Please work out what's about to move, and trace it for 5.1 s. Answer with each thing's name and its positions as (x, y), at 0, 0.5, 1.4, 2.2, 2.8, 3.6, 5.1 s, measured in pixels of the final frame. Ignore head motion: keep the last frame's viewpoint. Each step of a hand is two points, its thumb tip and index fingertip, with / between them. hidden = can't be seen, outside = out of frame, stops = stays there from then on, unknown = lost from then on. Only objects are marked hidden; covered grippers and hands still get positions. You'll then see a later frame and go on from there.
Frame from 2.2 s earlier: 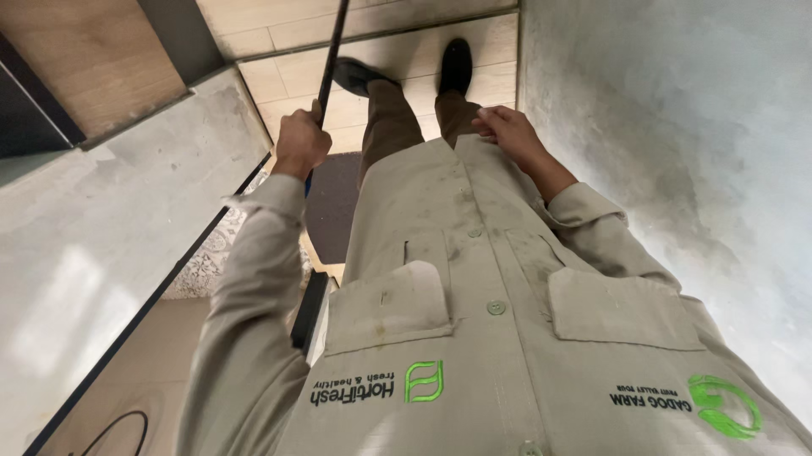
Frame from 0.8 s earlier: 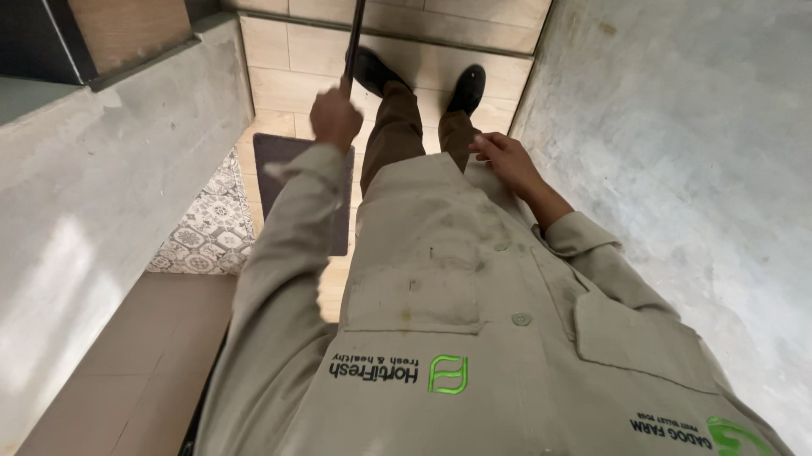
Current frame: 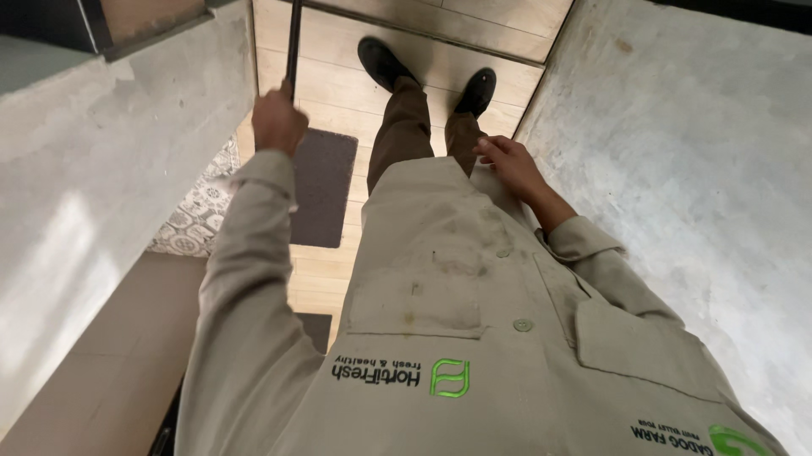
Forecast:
broom with black handle, blue tip and red head: (294, 44) (294, 92) (295, 83) (267, 71) (280, 28) (451, 78) outside
left hand: (288, 105)/(286, 83) (266, 185)/(261, 158) (265, 176)/(261, 159) (279, 137)/(274, 125) (292, 83)/(291, 74) (429, 116)/(425, 99) outside
right hand: (483, 141)/(477, 145) (457, 136)/(451, 139) (462, 134)/(454, 137) (469, 138)/(462, 142) (478, 139)/(472, 146) (479, 144)/(472, 143) (490, 95)/(467, 98)

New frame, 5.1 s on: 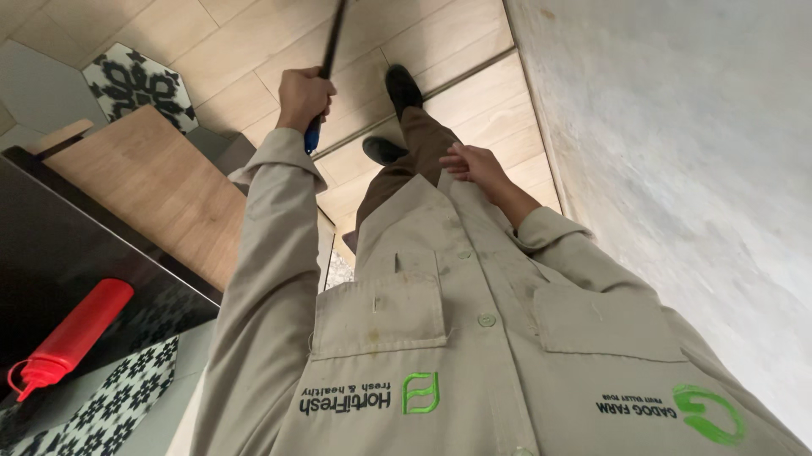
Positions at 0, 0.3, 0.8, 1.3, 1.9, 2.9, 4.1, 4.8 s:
broom with black handle, blue tip and red head: (334, 38) (285, 67) (331, 89) (244, 115) (214, 96) outside outside (462, 26)
left hand: (334, 85)/(330, 70) (308, 127)/(298, 116) (324, 139)/(323, 130) (268, 182)/(267, 176) (253, 143)/(251, 131) outside (309, 47)/(316, 59) (493, 26)/(484, 37)
right hand: (458, 144)/(448, 152) (455, 123)/(444, 133) (435, 119)/(426, 126) (376, 130)/(377, 134) (355, 115)/(362, 118) (422, 26)/(399, 43) (272, 157)/(282, 73) (408, 250)/(413, 218)

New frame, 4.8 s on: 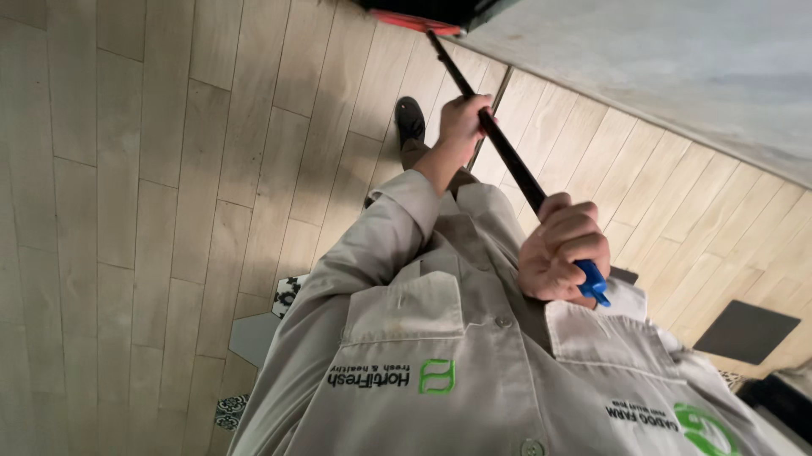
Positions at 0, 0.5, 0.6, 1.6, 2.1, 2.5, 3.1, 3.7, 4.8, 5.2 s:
broom with black handle, blue tip and red head: (480, 113) (341, 37) (325, 82) (272, 114) (402, 163) (290, 116) (267, 163) (283, 154) (315, 125) (322, 122)
left hand: (492, 86)/(491, 96) (346, 34)/(353, 40) (330, 60)/(338, 68) (280, 125)/(271, 99) (420, 182)/(400, 164) (296, 127)/(288, 103) (304, 204)/(264, 168) (315, 179)/(274, 163) (335, 150)/(311, 128) (343, 143)/(315, 119)
right hand: (575, 280)/(557, 255) (424, 163)/(430, 146) (417, 185)/(402, 163) (428, 167)/(425, 150) (423, 173)/(418, 155) (423, 172)/(421, 152) (401, 196)/(395, 176) (406, 233)/(398, 211) (411, 226)/(406, 206) (415, 232)/(407, 210)

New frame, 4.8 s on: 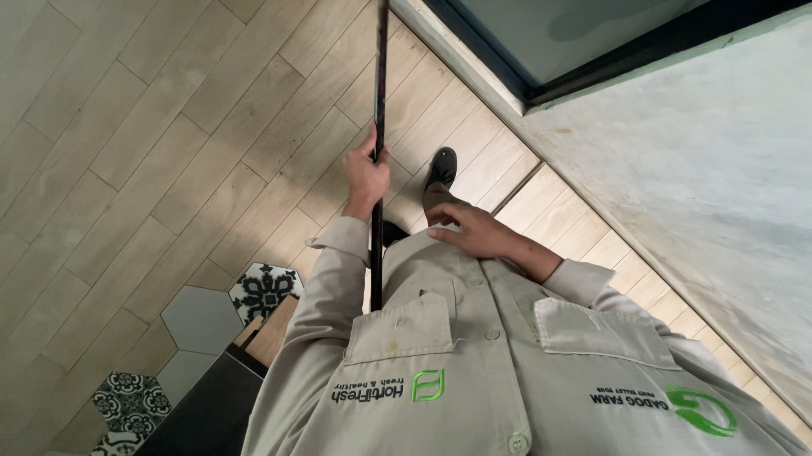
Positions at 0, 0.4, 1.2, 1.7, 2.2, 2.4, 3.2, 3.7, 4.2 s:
broom with black handle, blue tip and red head: (379, 117) (386, 118) (378, 114) (380, 116) (363, 88) (381, 111) (380, 112) (363, 95) (366, 108)
left hand: (385, 146)/(375, 118) (394, 143)/(380, 114) (385, 137)/(370, 104) (388, 131)/(374, 100) (374, 111)/(350, 74) (388, 129)/(375, 97) (385, 131)/(373, 99) (372, 117)/(351, 77) (373, 136)/(359, 102)

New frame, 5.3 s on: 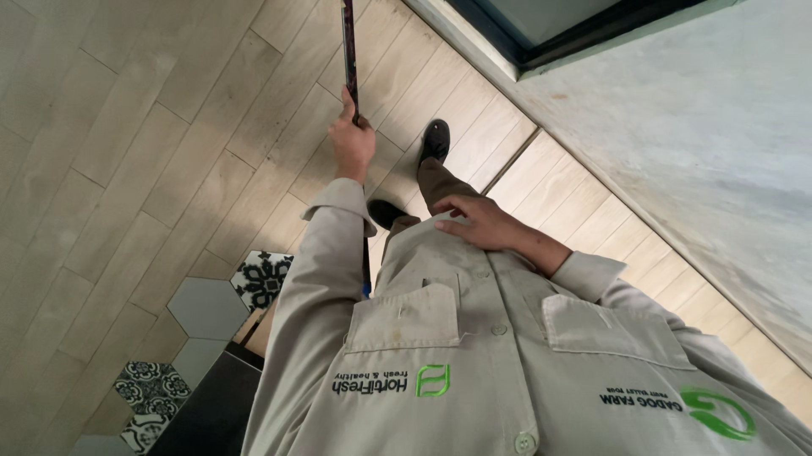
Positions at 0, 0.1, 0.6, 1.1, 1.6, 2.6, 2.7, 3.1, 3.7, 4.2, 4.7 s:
broom with black handle, blue tip and red head: (353, 95) (354, 102) (363, 116) (367, 111) (367, 112) (363, 113) (363, 96) (356, 89) (346, 104) (349, 101) (347, 93)
left hand: (359, 114)/(342, 80) (360, 119)/(344, 86) (372, 137)/(355, 108) (376, 133)/(361, 106) (375, 138)/(361, 108) (369, 131)/(360, 104) (372, 118)/(355, 91) (359, 97)/(350, 77) (347, 124)/(339, 91) (354, 123)/(345, 99) (352, 108)/(343, 88)
right hand: (436, 225)/(435, 206) (437, 223)/(436, 206) (441, 221)/(440, 203) (444, 211)/(445, 193) (445, 205)/(446, 187) (436, 231)/(437, 211) (434, 230)/(435, 211) (461, 213)/(462, 198) (456, 166)/(456, 156) (462, 161)/(462, 154) (470, 159)/(469, 152)

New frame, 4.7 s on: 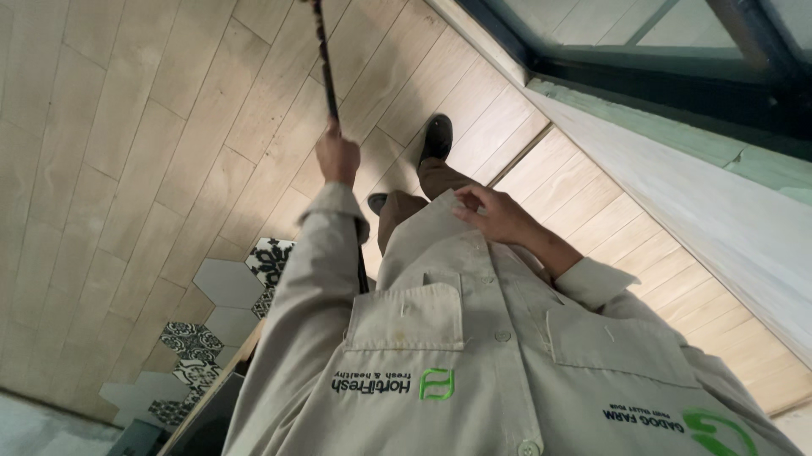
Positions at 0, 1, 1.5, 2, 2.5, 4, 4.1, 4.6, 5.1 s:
broom with black handle, blue tip and red head: (334, 120) (360, 148) (437, 94) (399, 66) (411, 61) (408, 56) (405, 73) (403, 80) (399, 76)
left hand: (340, 138)/(330, 114) (372, 133)/(371, 148) (452, 84)/(444, 47) (439, 61)/(425, 57) (457, 74)/(443, 69) (439, 50)/(429, 44) (437, 67)/(426, 59) (436, 76)/(426, 66) (432, 77)/(421, 66)
right hand: (453, 212)/(455, 195) (384, 277)/(359, 211) (512, 222)/(507, 225) (489, 127)/(485, 160) (520, 186)/(503, 209) (473, 122)/(463, 153) (487, 149)/(479, 179) (476, 167)/(468, 189) (474, 171)/(462, 194)

